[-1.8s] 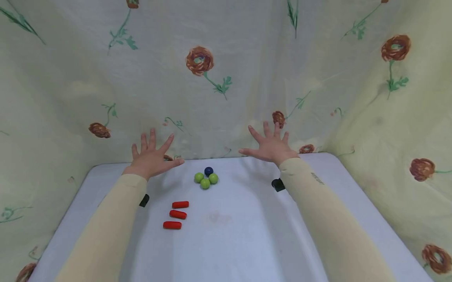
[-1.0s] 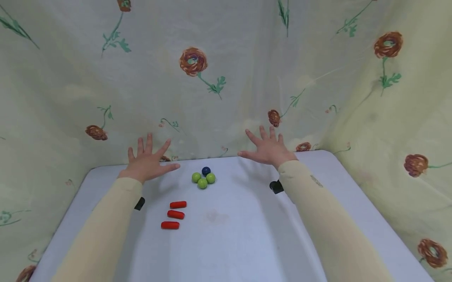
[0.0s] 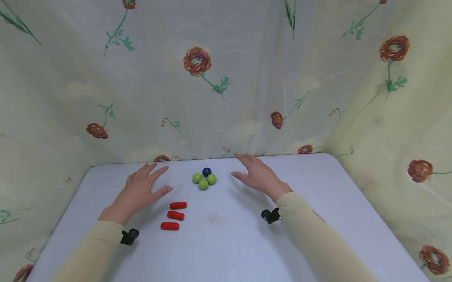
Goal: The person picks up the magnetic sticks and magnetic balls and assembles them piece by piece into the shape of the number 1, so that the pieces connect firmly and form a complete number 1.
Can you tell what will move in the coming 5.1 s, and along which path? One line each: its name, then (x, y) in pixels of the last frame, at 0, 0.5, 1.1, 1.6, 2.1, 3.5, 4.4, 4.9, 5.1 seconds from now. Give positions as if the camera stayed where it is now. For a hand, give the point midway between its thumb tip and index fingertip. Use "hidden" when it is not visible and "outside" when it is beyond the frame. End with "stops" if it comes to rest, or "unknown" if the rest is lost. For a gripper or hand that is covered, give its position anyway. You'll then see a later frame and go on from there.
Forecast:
green magnetic ball: (211, 179) (211, 179) (211, 179) (211, 179) (214, 180) (230, 188) (228, 191) stops
red magnetic stick: (169, 226) (169, 226) (169, 226) (170, 226) (169, 226) (170, 226) (169, 227) (188, 215) (197, 211)
left hand: (177, 177) (172, 192) (178, 215) (179, 222) (179, 222) (179, 222) (181, 223) (197, 211) (206, 208)
right hand: (238, 163) (228, 172) (218, 176) (214, 177) (217, 177) (234, 184) stops

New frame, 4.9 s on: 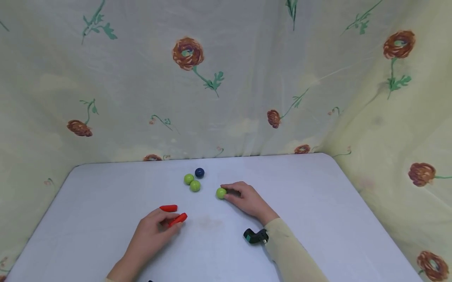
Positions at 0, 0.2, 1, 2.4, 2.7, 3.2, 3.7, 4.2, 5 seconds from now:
red magnetic stick: (178, 220) (188, 215) (206, 202) (217, 203) stops
left hand: (189, 215) (198, 211) (214, 199) (222, 202) (223, 204) (224, 205) (224, 205) (220, 203) (193, 179)

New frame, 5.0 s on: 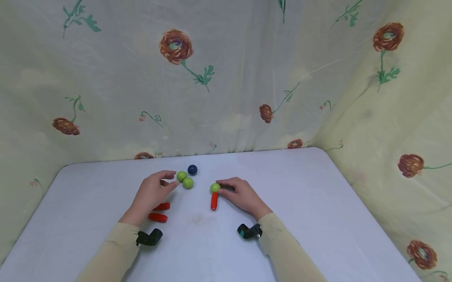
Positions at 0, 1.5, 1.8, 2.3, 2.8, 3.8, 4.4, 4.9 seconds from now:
green magnetic ball: (182, 176) (173, 172) (168, 175) (165, 182) (169, 193) (191, 210) (194, 216) (199, 220)
left hand: (186, 177) (180, 170) (177, 172) (175, 178) (179, 187) (200, 204) (203, 210) (206, 216)

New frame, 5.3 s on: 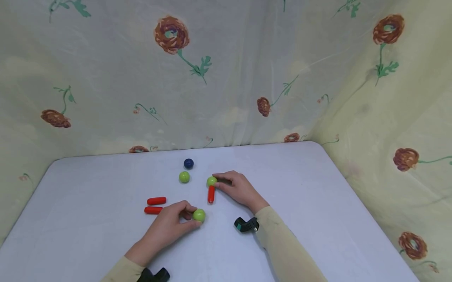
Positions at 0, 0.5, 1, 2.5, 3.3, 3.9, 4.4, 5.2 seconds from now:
green magnetic ball: (199, 215) (203, 213) (207, 210) (209, 208) (208, 208) (209, 205) stops
left hand: (206, 213) (210, 211) (213, 206) (214, 205) (214, 206) (214, 202) (212, 201) (198, 196)

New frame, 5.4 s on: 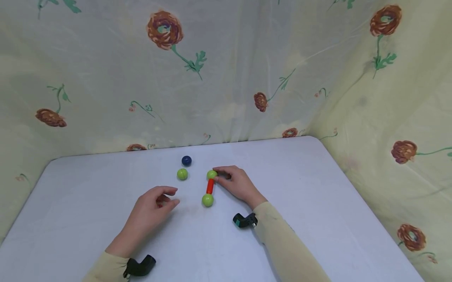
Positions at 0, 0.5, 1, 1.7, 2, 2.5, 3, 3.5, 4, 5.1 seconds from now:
red magnetic stick: (153, 208) (153, 208) (153, 208) (153, 208) (153, 208) (154, 208) (156, 209) (158, 210) (158, 212) (171, 215)
left hand: (186, 193) (167, 194) (159, 195) (160, 199) (161, 201) (162, 202) (164, 204) (166, 205) (168, 208) (181, 210)

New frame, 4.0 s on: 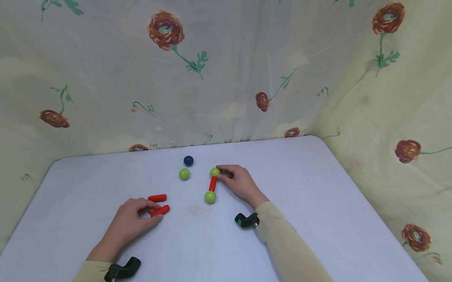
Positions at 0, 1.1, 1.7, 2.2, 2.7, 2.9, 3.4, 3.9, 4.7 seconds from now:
red magnetic stick: (160, 211) (173, 214) (181, 214) (188, 214) (193, 213) (197, 212) (202, 208) stops
left hand: (170, 208) (183, 210) (191, 211) (197, 211) (202, 209) (205, 209) (209, 205) stops
right hand: (222, 170) (222, 170) (222, 170) (222, 170) (222, 171) (221, 170) (221, 170) (222, 170) (223, 185)

